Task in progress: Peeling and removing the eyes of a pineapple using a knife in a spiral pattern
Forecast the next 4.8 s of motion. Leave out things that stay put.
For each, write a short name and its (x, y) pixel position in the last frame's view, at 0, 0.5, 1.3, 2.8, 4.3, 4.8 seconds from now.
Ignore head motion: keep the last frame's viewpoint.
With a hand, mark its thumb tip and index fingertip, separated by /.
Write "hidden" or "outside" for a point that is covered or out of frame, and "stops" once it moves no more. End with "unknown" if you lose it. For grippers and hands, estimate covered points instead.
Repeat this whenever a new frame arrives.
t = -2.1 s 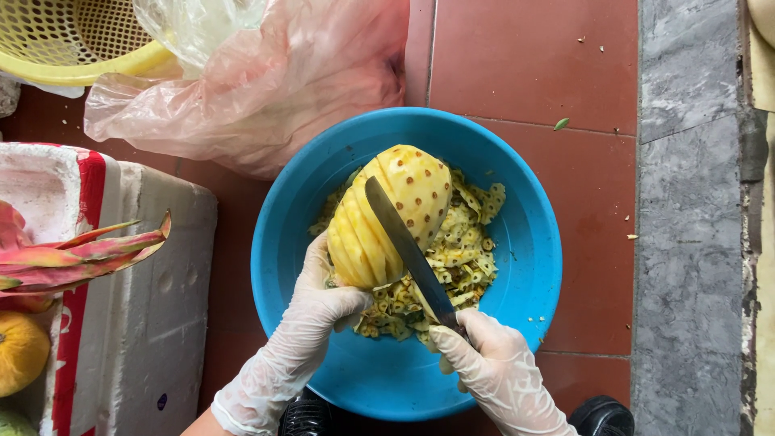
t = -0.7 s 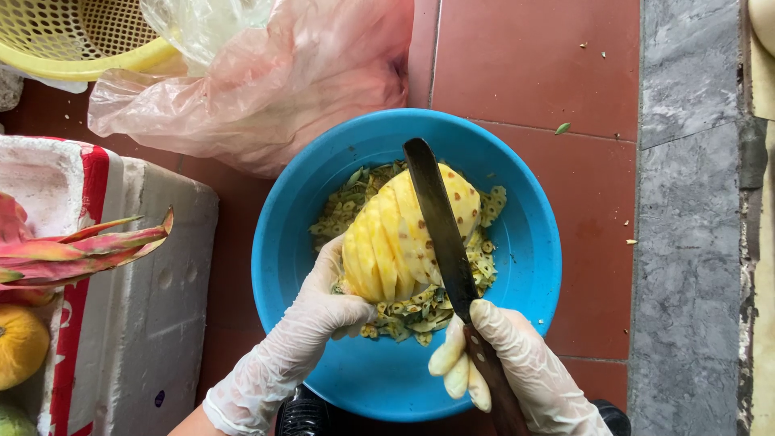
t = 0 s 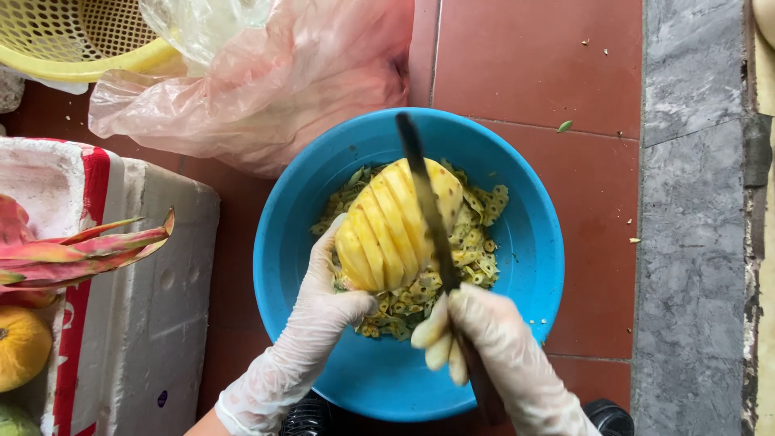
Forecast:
peeled pineapple: (396, 225) (385, 220) (389, 219) (418, 248) (385, 224) (382, 217)
dark-bladed knife: (446, 264) (413, 286) (404, 270) (449, 280) (408, 302) (419, 304)
left hand: (370, 309)/(351, 218) (360, 297)/(375, 256) (361, 299)/(371, 243) (382, 324)/(394, 269) (354, 300)/(362, 307) (357, 294)/(354, 315)
right hand: (452, 291)/(426, 336) (427, 345)/(433, 353) (418, 322)/(419, 351) (455, 283)/(422, 343) (427, 358)/(431, 381) (434, 352)/(422, 386)

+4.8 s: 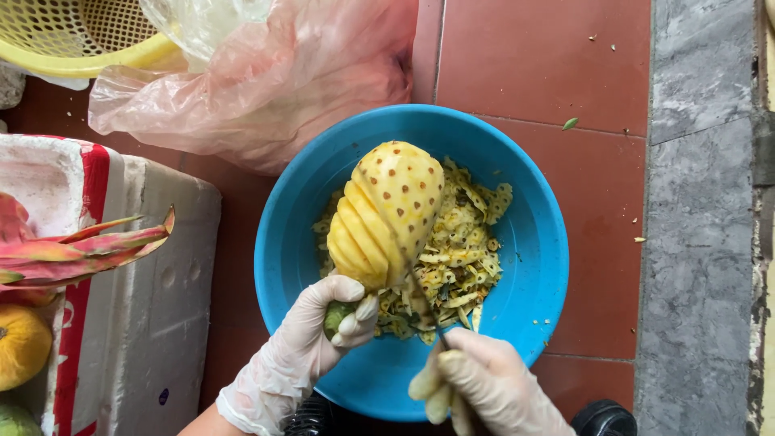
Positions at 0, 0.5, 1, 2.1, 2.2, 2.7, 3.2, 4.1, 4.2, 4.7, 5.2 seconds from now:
peeled pineapple: (385, 216) (396, 232) (397, 232) (379, 237) (364, 234) (367, 239) (396, 245) (448, 278) (425, 253) (380, 218) (378, 217)
dark-bladed knife: (423, 303) (442, 306) (439, 306) (501, 277) (513, 277) (552, 313) (638, 266) (534, 194) (560, 202) (441, 280) (439, 281)
left hand: (360, 293)/(356, 314) (356, 306)/(356, 328) (355, 306)/(350, 333) (353, 302)/(350, 308) (342, 300)/(341, 305) (345, 297)/(345, 298) (365, 321)/(385, 288) (397, 314)/(380, 250) (391, 302)/(375, 248) (378, 289)/(365, 257) (373, 277)/(364, 263)
right hand: (438, 351)/(425, 385) (471, 337)/(441, 383) (463, 344)/(446, 376) (509, 304)/(490, 333) (525, 310)/(539, 333) (568, 344)/(612, 350) (664, 292)/(613, 311) (548, 228)/(495, 228) (558, 240)/(499, 239) (460, 338)/(459, 319) (453, 338)/(460, 339)

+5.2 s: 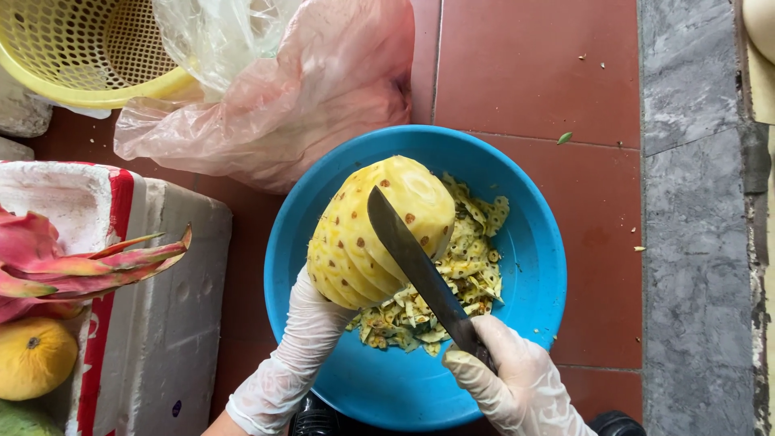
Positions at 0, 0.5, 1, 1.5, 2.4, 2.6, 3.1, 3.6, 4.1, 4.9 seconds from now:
peeled pineapple: (380, 233) (392, 238) (391, 245) (390, 252) (389, 248) (393, 251) (396, 250) (403, 252) (391, 253) (412, 266)
dark-bladed knife: (438, 294) (432, 259) (481, 295) (477, 300) (444, 311) (444, 305) (449, 302) (426, 282) (471, 307) (468, 277)
left hand: (376, 291)/(367, 278) (374, 281)/(372, 279) (365, 281)/(368, 282) (362, 270)/(366, 268) (366, 345)/(367, 326) (366, 350)/(376, 331) (377, 351)/(382, 333) (375, 346)/(380, 326) (371, 351)/(378, 333) (379, 342)/(394, 290)
right hand: (452, 350)/(460, 351) (443, 325)/(449, 328) (511, 332)/(456, 387) (503, 327)/(453, 389) (458, 359)/(463, 363) (461, 358)/(465, 354) (463, 351)/(467, 352) (432, 334)/(445, 335) (487, 328)/(448, 384) (485, 290)/(440, 350)

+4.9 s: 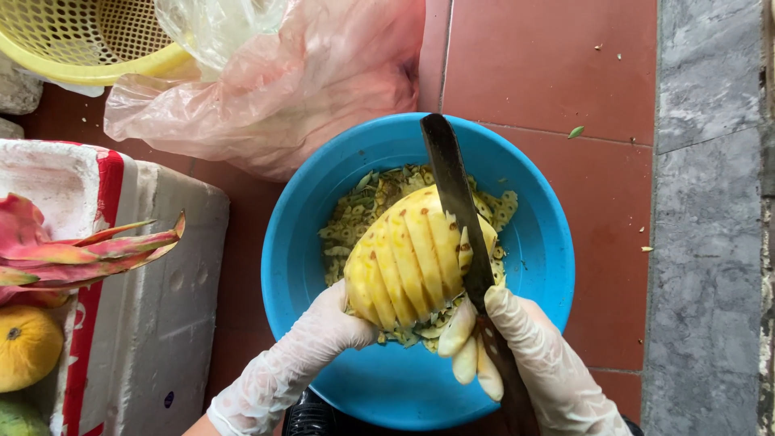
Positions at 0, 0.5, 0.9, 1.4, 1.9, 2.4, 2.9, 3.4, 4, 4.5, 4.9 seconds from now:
peeled pineapple: (415, 257) (384, 236) (391, 239) (389, 239) (390, 241) (390, 240) (392, 242) (392, 241) (389, 243) (402, 257) (403, 263)
dark-bladed knife: (477, 271) (450, 307) (450, 307) (443, 318) (464, 327) (444, 317) (446, 311) (438, 293) (488, 303) (475, 306) (468, 303)
left hand: (380, 334)/(396, 281) (363, 337)/(385, 320) (368, 348)/(392, 325) (364, 343)/(385, 333) (363, 350)/(384, 339) (364, 346)/(386, 335) (365, 348)/(388, 339) (363, 357)/(388, 340) (362, 345)/(388, 335) (362, 358)/(388, 357) (360, 364)/(385, 354)
right hand: (496, 285)/(445, 346) (468, 359)/(472, 364) (469, 357)/(469, 353) (462, 370)/(475, 379) (477, 365)/(457, 401) (470, 372)/(463, 380) (468, 366)/(473, 372) (450, 344)/(453, 345) (517, 334)/(465, 380) (504, 333)/(457, 396) (491, 328)/(451, 388)

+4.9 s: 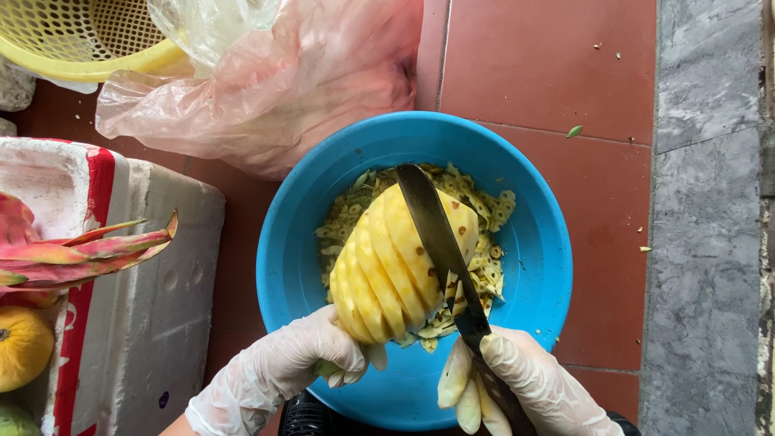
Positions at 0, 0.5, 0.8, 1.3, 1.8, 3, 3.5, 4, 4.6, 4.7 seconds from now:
peeled pineapple: (400, 262) (400, 252) (386, 246) (379, 244) (396, 258) (398, 263) (399, 273) (386, 260) (388, 263) (387, 266)
dark-bladed knife: (464, 303) (527, 284) (451, 285) (448, 291) (465, 288) (489, 298) (486, 279) (497, 292) (448, 317) (446, 319)
left hand: (355, 363)/(380, 354) (365, 354)/(377, 335) (362, 351)/(371, 340) (349, 338)/(360, 339) (353, 337)/(363, 333) (354, 353)/(360, 337) (370, 348)/(371, 323) (361, 362)/(377, 351) (354, 368)/(382, 353) (349, 377)/(378, 367)
right hand: (487, 328)/(446, 388) (533, 329)/(484, 354) (466, 344)/(461, 360) (466, 345)/(452, 370) (467, 326)/(442, 348) (520, 337)/(463, 388) (510, 303)/(452, 370) (511, 340)/(475, 365) (463, 366)/(467, 378) (459, 365)/(463, 380)

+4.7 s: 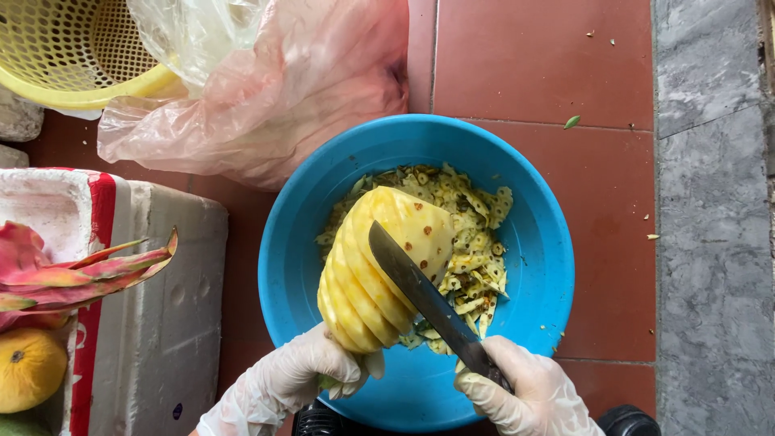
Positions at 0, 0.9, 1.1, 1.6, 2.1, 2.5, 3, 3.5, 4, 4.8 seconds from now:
peeled pineapple: (383, 268) (387, 277) (387, 279) (399, 298) (347, 261) (337, 254) (397, 286) (437, 315) (384, 266) (369, 222)
dark-bladed knife: (443, 317) (476, 313) (476, 316) (463, 286) (521, 290) (586, 325) (540, 259) (473, 252) (478, 237) (398, 275)
left hand: (349, 380)/(378, 369) (350, 381)/(384, 373) (347, 382)/(380, 381) (352, 392)/(387, 375) (331, 349)/(348, 351) (328, 343)/(345, 345) (351, 398)/(378, 396) (373, 422)/(418, 366) (351, 298)/(359, 275) (322, 257)/(327, 240)
right hand: (457, 362)/(465, 377) (507, 362)/(460, 331) (505, 360)/(477, 347) (491, 315)/(449, 370) (544, 315)/(550, 259) (654, 368)/(613, 317) (562, 288)/(491, 278) (487, 285)/(440, 274) (483, 272)/(452, 290) (400, 346)/(410, 354)

